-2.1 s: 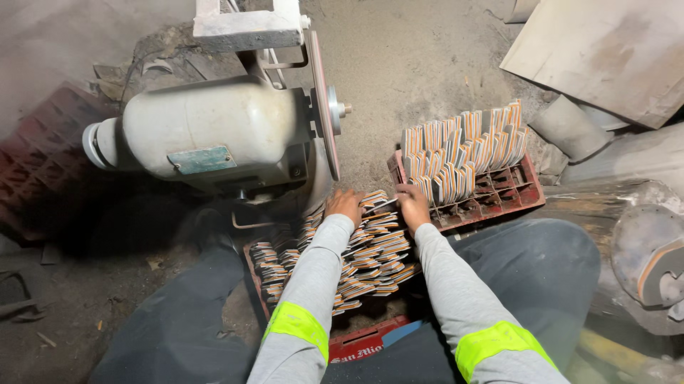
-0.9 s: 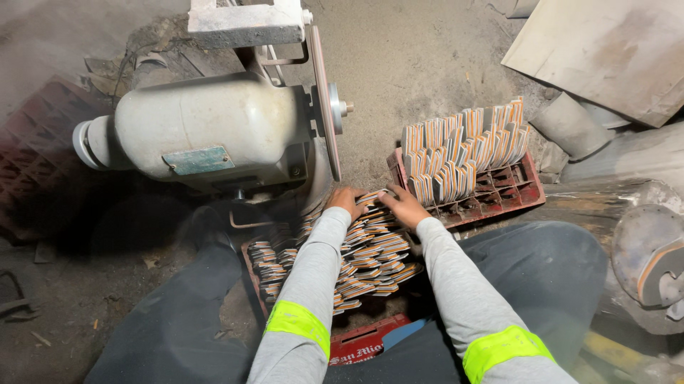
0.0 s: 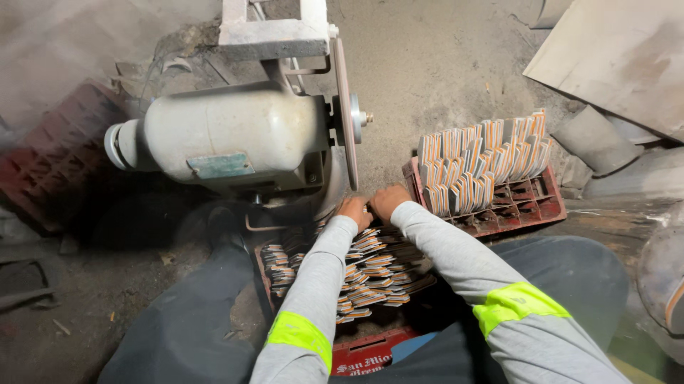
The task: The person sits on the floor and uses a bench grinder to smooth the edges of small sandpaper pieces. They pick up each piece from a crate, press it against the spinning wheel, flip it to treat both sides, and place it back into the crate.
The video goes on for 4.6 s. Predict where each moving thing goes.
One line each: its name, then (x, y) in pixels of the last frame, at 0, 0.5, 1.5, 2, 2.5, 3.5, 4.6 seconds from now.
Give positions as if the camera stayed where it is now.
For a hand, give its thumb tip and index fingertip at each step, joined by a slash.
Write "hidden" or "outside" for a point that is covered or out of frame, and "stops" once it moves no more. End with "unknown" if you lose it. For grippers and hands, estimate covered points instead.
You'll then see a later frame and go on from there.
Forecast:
stack of curved grey, white and orange pieces: (371, 209) (382, 208) (414, 216) (355, 248) (363, 245) (344, 271) (346, 254)
left hand: (369, 214)/(368, 205) (368, 215)/(369, 204) (390, 223)/(374, 198) (360, 266)/(355, 254) (360, 244)/(364, 258) (339, 232)/(340, 216) (345, 254)/(332, 237)
right hand: (379, 211)/(380, 206) (397, 214)/(392, 197) (432, 226)/(427, 200) (372, 278)/(385, 237) (358, 287)/(364, 260) (339, 306)/(335, 276) (350, 272)/(368, 255)

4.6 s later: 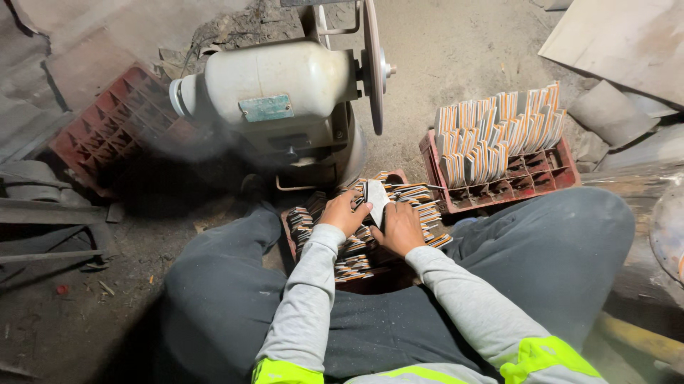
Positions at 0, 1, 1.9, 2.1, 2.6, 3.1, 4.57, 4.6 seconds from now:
stack of curved grey, white and orange pieces: (371, 208) (389, 222) stops
white curved sandpaper piece: (377, 201) (385, 141) (390, 169) (388, 153) (375, 148) (379, 143) (374, 127) (374, 127)
left hand: (370, 206)/(358, 194) (394, 184)/(390, 165) (382, 216)/(378, 186) (392, 200)/(386, 174) (388, 198)/(388, 177) (385, 181)/(388, 166) (381, 152)/(383, 149) (381, 152)/(382, 148)
right hand: (374, 229)/(390, 213) (397, 148)/(389, 127) (402, 179)/(386, 168) (398, 164)/(385, 144) (389, 167)/(375, 132) (392, 156)/(380, 124) (387, 132)/(376, 104) (386, 132)/(376, 104)

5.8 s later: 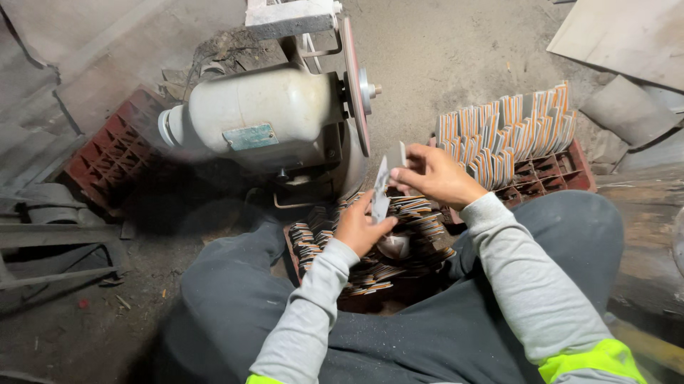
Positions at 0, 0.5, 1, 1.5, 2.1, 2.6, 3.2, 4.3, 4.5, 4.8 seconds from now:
white curved sandpaper piece: (381, 190) (375, 159) (379, 192) (372, 162) (376, 184) (369, 165) (390, 180) (369, 156) (369, 170) (378, 195)
left hand: (395, 223)/(383, 195) (383, 181)/(388, 171) (391, 233)/(370, 204) (385, 199)/(391, 187) (391, 226)/(376, 196) (383, 196)/(387, 178) (385, 215)/(360, 187) (386, 198)/(389, 188) (386, 217)/(389, 206) (360, 231)/(361, 202)
right hand: (394, 178)/(392, 164) (390, 157)/(370, 130) (402, 192)/(383, 178) (386, 164)/(371, 140) (397, 188)/(384, 171) (386, 164)/(368, 138) (406, 186)/(407, 182) (387, 170)/(372, 143) (389, 187)/(373, 159) (409, 206)/(389, 187)

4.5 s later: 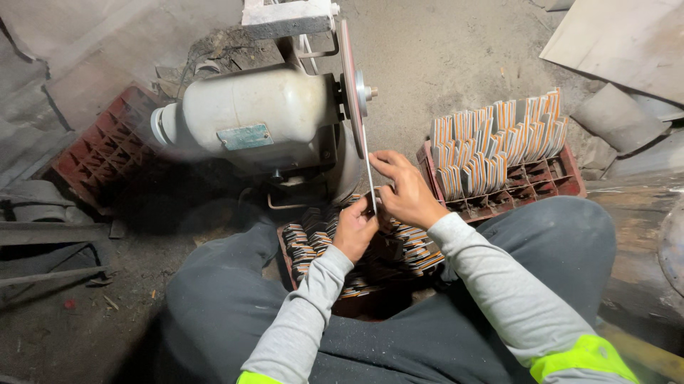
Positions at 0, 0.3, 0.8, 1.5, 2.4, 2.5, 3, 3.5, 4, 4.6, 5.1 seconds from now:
stack of curved grey, white and orange pieces: (383, 245) (383, 245) (383, 245) (383, 245) (368, 237) (368, 237) (376, 241) (388, 242) stops
white curved sandpaper piece: (369, 171) (376, 197) (370, 158) (369, 156) (347, 242) (349, 244) (359, 260) (367, 257) stops
orange curved sandpaper piece: hidden hidden hidden hidden (371, 212) (370, 211) (366, 215) (382, 221) (364, 153) (367, 178) (367, 165)
left hand: (383, 217)/(387, 206) (357, 231)/(359, 202) (382, 196)/(384, 183) (379, 200)/(382, 196) (348, 236)/(336, 217) (349, 236)/(337, 217) (355, 238)/(345, 218) (371, 234)/(385, 231) (375, 186)/(380, 176) (381, 220)/(382, 202) (379, 209)/(381, 194)
right hand: (388, 187)/(371, 159) (407, 207)/(387, 187) (387, 167)/(371, 137) (383, 173)/(369, 142) (367, 247)/(369, 237) (369, 245)/(374, 234) (379, 239)/(381, 225) (404, 210)/(391, 198) (378, 160)/(367, 130) (387, 188)/(369, 159) (381, 173)/(369, 143)

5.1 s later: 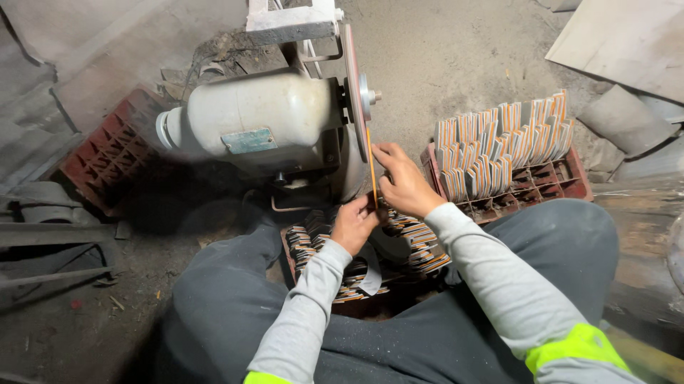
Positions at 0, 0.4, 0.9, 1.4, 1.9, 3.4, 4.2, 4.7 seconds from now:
orange curved sandpaper piece: (372, 169) (373, 186) (374, 176) (379, 201) (373, 162) (371, 156) (374, 204) (371, 160)
left hand: (384, 213)/(386, 198) (385, 234)/(388, 219) (382, 220)/(386, 203) (384, 243)/(381, 219) (382, 198)/(387, 188) (379, 186)/(382, 179) (376, 249)/(367, 223) (381, 200)/(387, 190)
right hand: (387, 177)/(374, 147) (389, 198)/(374, 165) (390, 187)/(374, 153) (403, 217)/(381, 178) (390, 173)/(373, 134) (385, 159)/(370, 126) (400, 215)/(377, 184) (389, 171)/(371, 136)

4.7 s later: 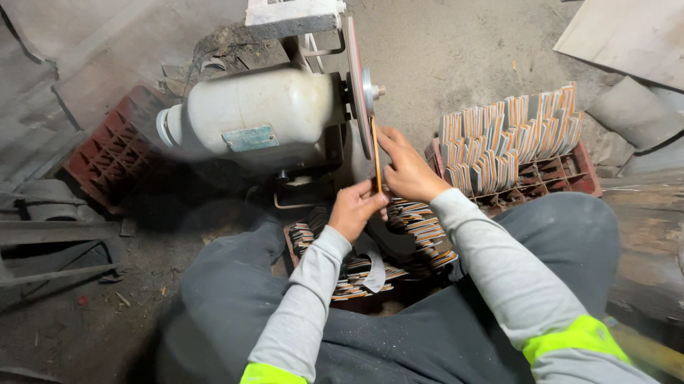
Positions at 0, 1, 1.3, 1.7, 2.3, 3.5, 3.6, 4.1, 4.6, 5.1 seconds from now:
orange curved sandpaper piece: (376, 156) (396, 203) (401, 200) (384, 170) (374, 153) (371, 148) (373, 153) (377, 195) (375, 164) (385, 205)
left hand: (386, 197)/(392, 185) (416, 252)/(392, 243) (395, 253)/(375, 194) (397, 216)/(391, 188) (382, 186)/(389, 176) (377, 179)/(384, 173) (378, 186)/(387, 178) (386, 245)/(364, 205) (390, 210)/(394, 189) (382, 257)/(394, 226)
right hand: (394, 166)/(376, 130) (406, 230)/(396, 184) (423, 200)/(414, 175) (397, 161)/(387, 147) (389, 157)/(372, 127) (386, 153)/(371, 124) (386, 161)/(371, 131) (413, 201)/(391, 185) (391, 168)/(375, 141) (399, 202)/(384, 179)

